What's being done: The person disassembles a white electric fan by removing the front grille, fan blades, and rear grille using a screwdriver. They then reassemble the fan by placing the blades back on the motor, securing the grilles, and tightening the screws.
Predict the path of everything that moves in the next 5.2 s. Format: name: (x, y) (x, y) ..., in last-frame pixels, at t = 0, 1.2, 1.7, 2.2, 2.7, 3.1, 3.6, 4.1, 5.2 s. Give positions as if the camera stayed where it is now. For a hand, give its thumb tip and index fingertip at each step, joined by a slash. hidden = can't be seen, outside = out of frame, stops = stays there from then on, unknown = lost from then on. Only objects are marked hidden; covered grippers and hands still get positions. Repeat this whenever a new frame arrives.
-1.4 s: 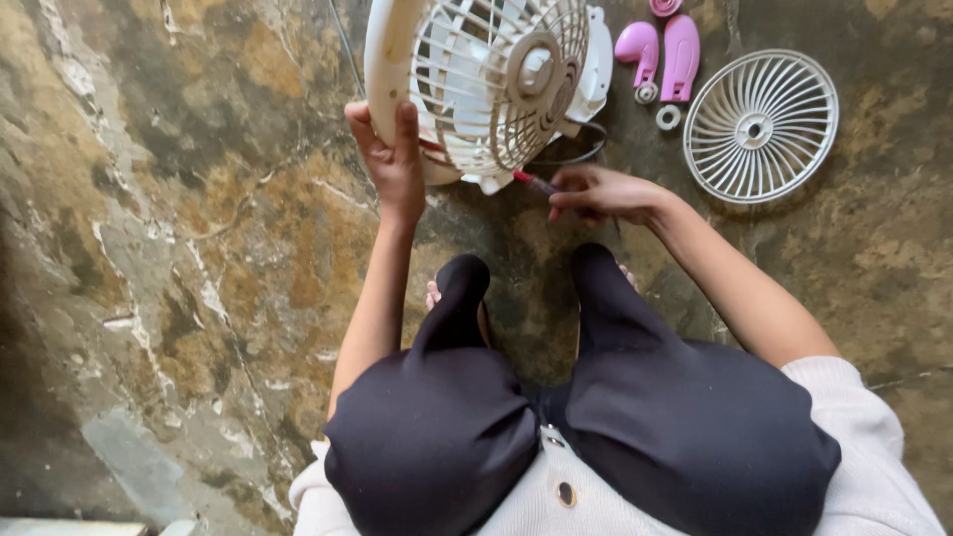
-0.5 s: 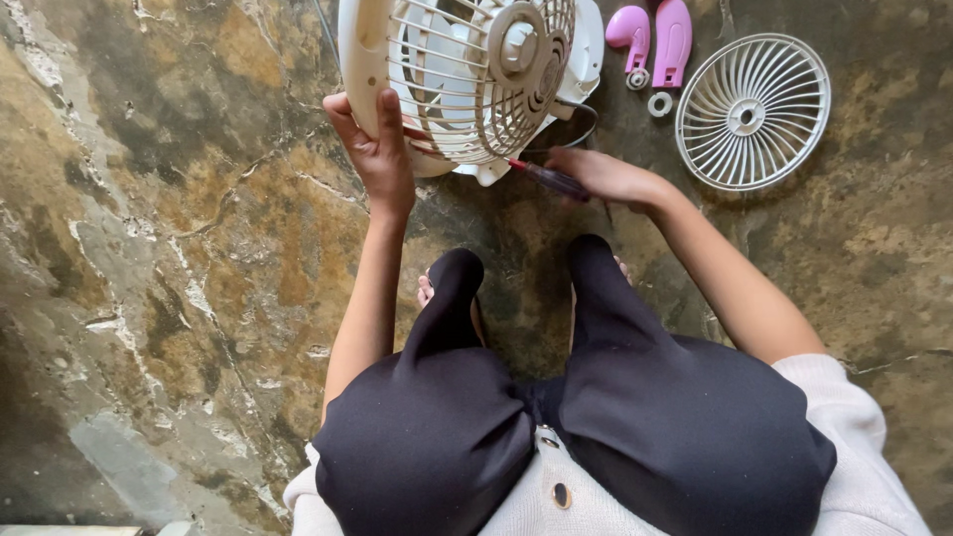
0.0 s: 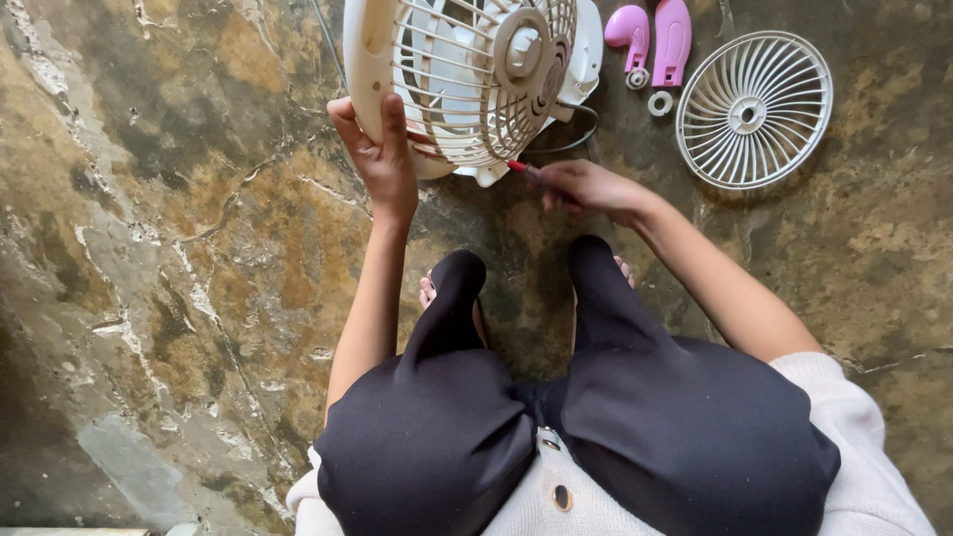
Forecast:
white fan rear housing with grille and blades: (454, 69) (587, 90) (562, 90) (435, 79) (439, 89) (432, 103) (426, 131) (439, 132) (450, 139)
purple screwdriver with red collar: (529, 173) hidden hidden (710, 141) (664, 171) (650, 186) (660, 192) (670, 199) (670, 199)
clear-handled tester screwdriver: hidden hidden hidden (602, 173) (602, 173) (602, 173) (606, 177) (488, 203) (490, 193)
left hand: (390, 101)/(377, 108) (547, 207)/(539, 209) (550, 200)/(526, 196) (348, 112)/(354, 116) (338, 98)/(354, 107) (341, 106)/(354, 107) (341, 121)/(355, 121) (356, 129)/(370, 128) (386, 172)/(397, 170)
right hand: (538, 177)/(540, 194) (560, 197)/(554, 177) (579, 189)/(578, 169) (717, 168)/(718, 157) (670, 195)/(683, 174) (658, 200)/(674, 169) (611, 164)/(619, 139) (516, 211)/(516, 187) (524, 216)/(505, 204)

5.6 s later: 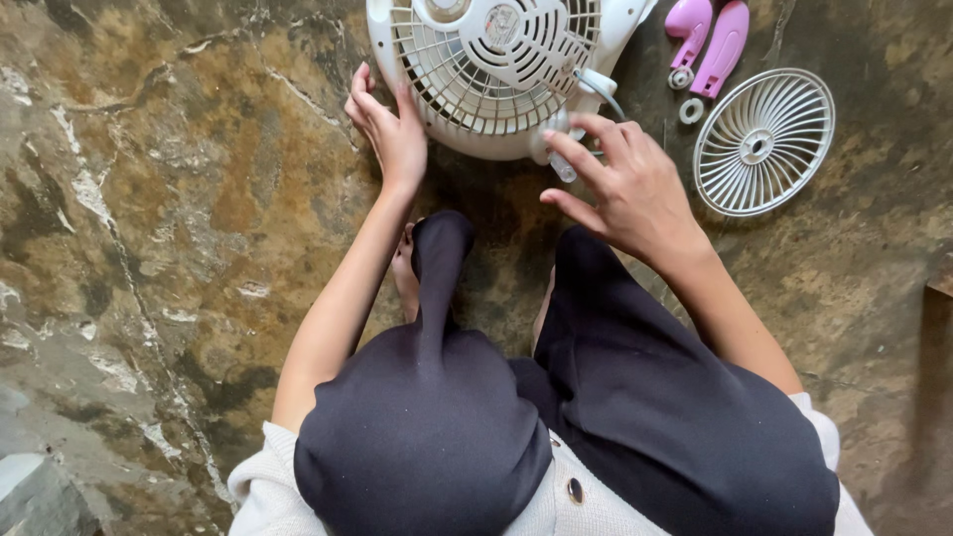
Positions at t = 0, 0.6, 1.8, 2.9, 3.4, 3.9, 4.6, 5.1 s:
white fan rear housing with grille and blades: (488, 51) (509, 60) (509, 60) (509, 60) (509, 60) (509, 60) (509, 60) (488, 35)
left hand: (401, 83)/(359, 68) (555, 198)/(581, 165) (556, 164)/(550, 153) (558, 188)/(578, 153) (566, 171)/(557, 150) (557, 177)/(562, 125) (537, 190)/(532, 158) (368, 41)/(354, 45)
right hand: (551, 194)/(559, 138) (567, 211)/(573, 200) (575, 211)/(571, 188) (574, 198)/(570, 188) (568, 188)/(587, 186) (561, 220)/(567, 170) (581, 185)/(581, 169) (585, 212)/(575, 186)

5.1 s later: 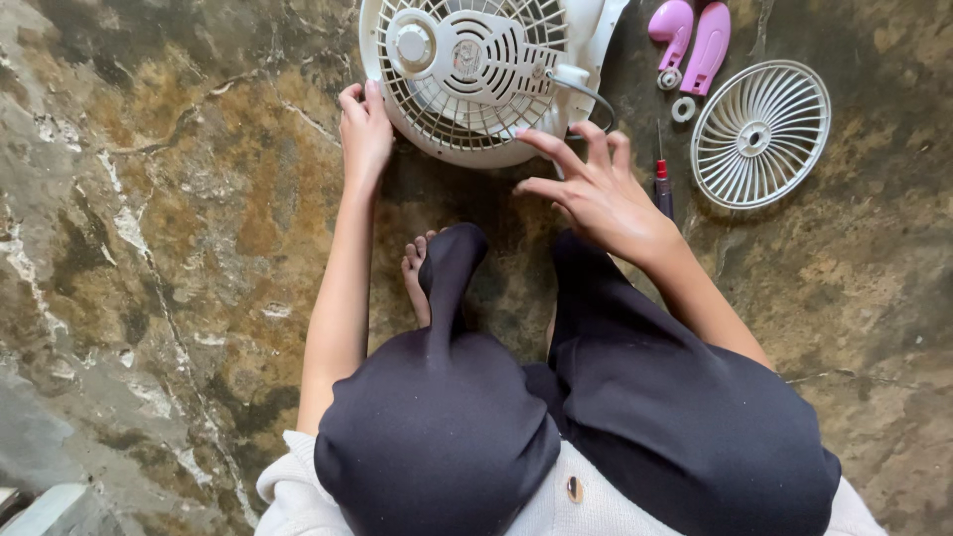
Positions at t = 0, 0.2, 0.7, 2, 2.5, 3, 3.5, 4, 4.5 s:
white fan rear housing with grille and blades: (468, 63) (468, 60) (454, 45) (704, 88) (688, 96) (682, 124) (678, 121) (678, 128) (680, 133)
left hand: (369, 82)/(359, 89) (370, 67)/(382, 91) (357, 44)/(365, 49) (625, 187)/(637, 179) (633, 206)/(640, 194) (630, 240)/(638, 241) (631, 242)/(637, 244) (630, 246)/(637, 248) (630, 249)/(636, 252)
right hand: (562, 200)/(547, 174) (548, 176)/(557, 154) (587, 124)/(601, 126) (593, 197)/(601, 190) (615, 209)/(617, 201) (613, 34)/(610, 22) (549, 53)/(553, 45) (554, 52)/(568, 51) (542, 63)/(555, 57)

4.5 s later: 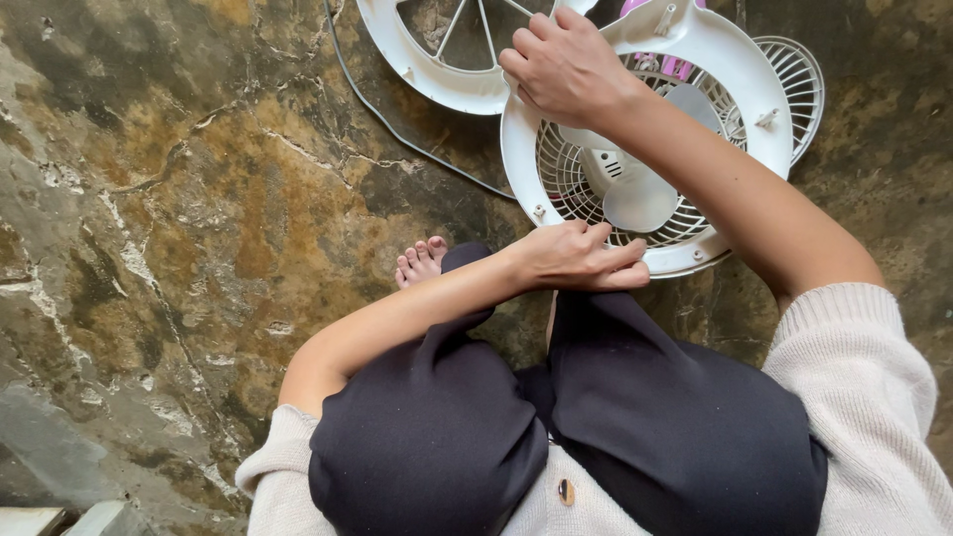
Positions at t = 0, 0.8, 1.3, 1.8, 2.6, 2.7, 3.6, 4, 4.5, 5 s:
right hand: (520, 76)/(531, 68) (530, 71)/(544, 61) (514, 73)/(543, 70) (539, 74)/(545, 69) (536, 71)/(538, 66) (533, 80)/(535, 73) (526, 80)/(527, 72) (519, 64)/(547, 65) (533, 74)/(533, 72) (530, 76)/(538, 63)

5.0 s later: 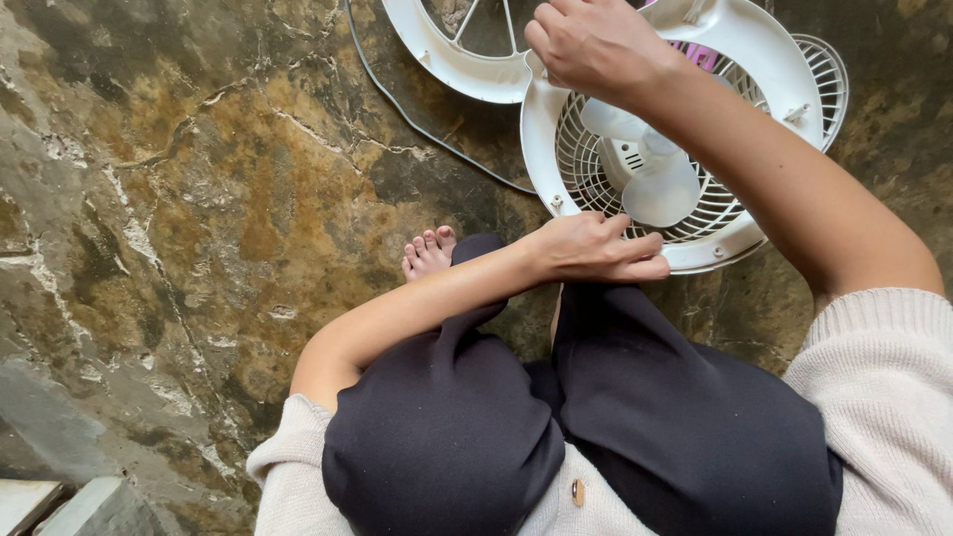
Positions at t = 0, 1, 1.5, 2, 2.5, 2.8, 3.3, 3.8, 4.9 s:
white fan rear housing with grille and blades: (669, 134) (669, 133) (664, 115) outside outside outside outside outside outside
white fan front cover with carrot decoration: (476, 27) (476, 27) (476, 27) (476, 27) outside outside outside outside outside
left hand: (641, 252)/(653, 255) (642, 253)/(659, 256) (642, 227)/(648, 229) outside outside outside outside outside outside
right hand: (553, 56)/(562, 43) (560, 69)/(566, 57) (604, 32)/(602, 14) (716, 28)/(701, 31) (541, 83)/(526, 59) (552, 87)/(546, 71) (542, 81)/(547, 74) (583, 73)/(578, 66) outside

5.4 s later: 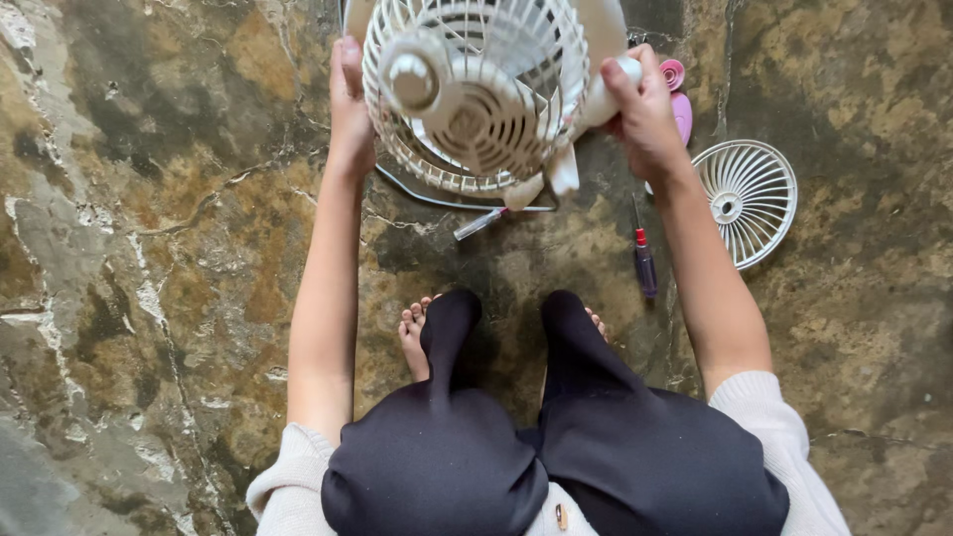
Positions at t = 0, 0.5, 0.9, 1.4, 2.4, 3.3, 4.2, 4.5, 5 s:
white fan rear housing with grille and blades: (479, 82) (486, 62) (482, 62) (453, 48) (470, 137) (447, 163) (452, 145) (470, 154) (650, 156)
white fan front cover with carrot decoration: (476, 127) (476, 127) (480, 102) (492, 24) (468, 119) (577, 73) (866, 121) (869, 127) (880, 160)
left hand: (349, 44)/(362, 32) (379, 53)/(372, 43) (391, 67)/(375, 53) (395, 74)/(416, 72) (351, 110)/(337, 74) (305, 128)/(305, 102) (340, 169)/(365, 165) (359, 188)/(381, 169) (543, 242)/(532, 213)
right hand: (613, 61)/(616, 68) (594, 1)/outside (584, 17)/outside (493, 95)/(487, 34) (557, 146)/(587, 108) (666, 98)/(715, 36) (885, 182)/(899, 218) (875, 183)/(895, 206) (819, 127)/(780, 94)

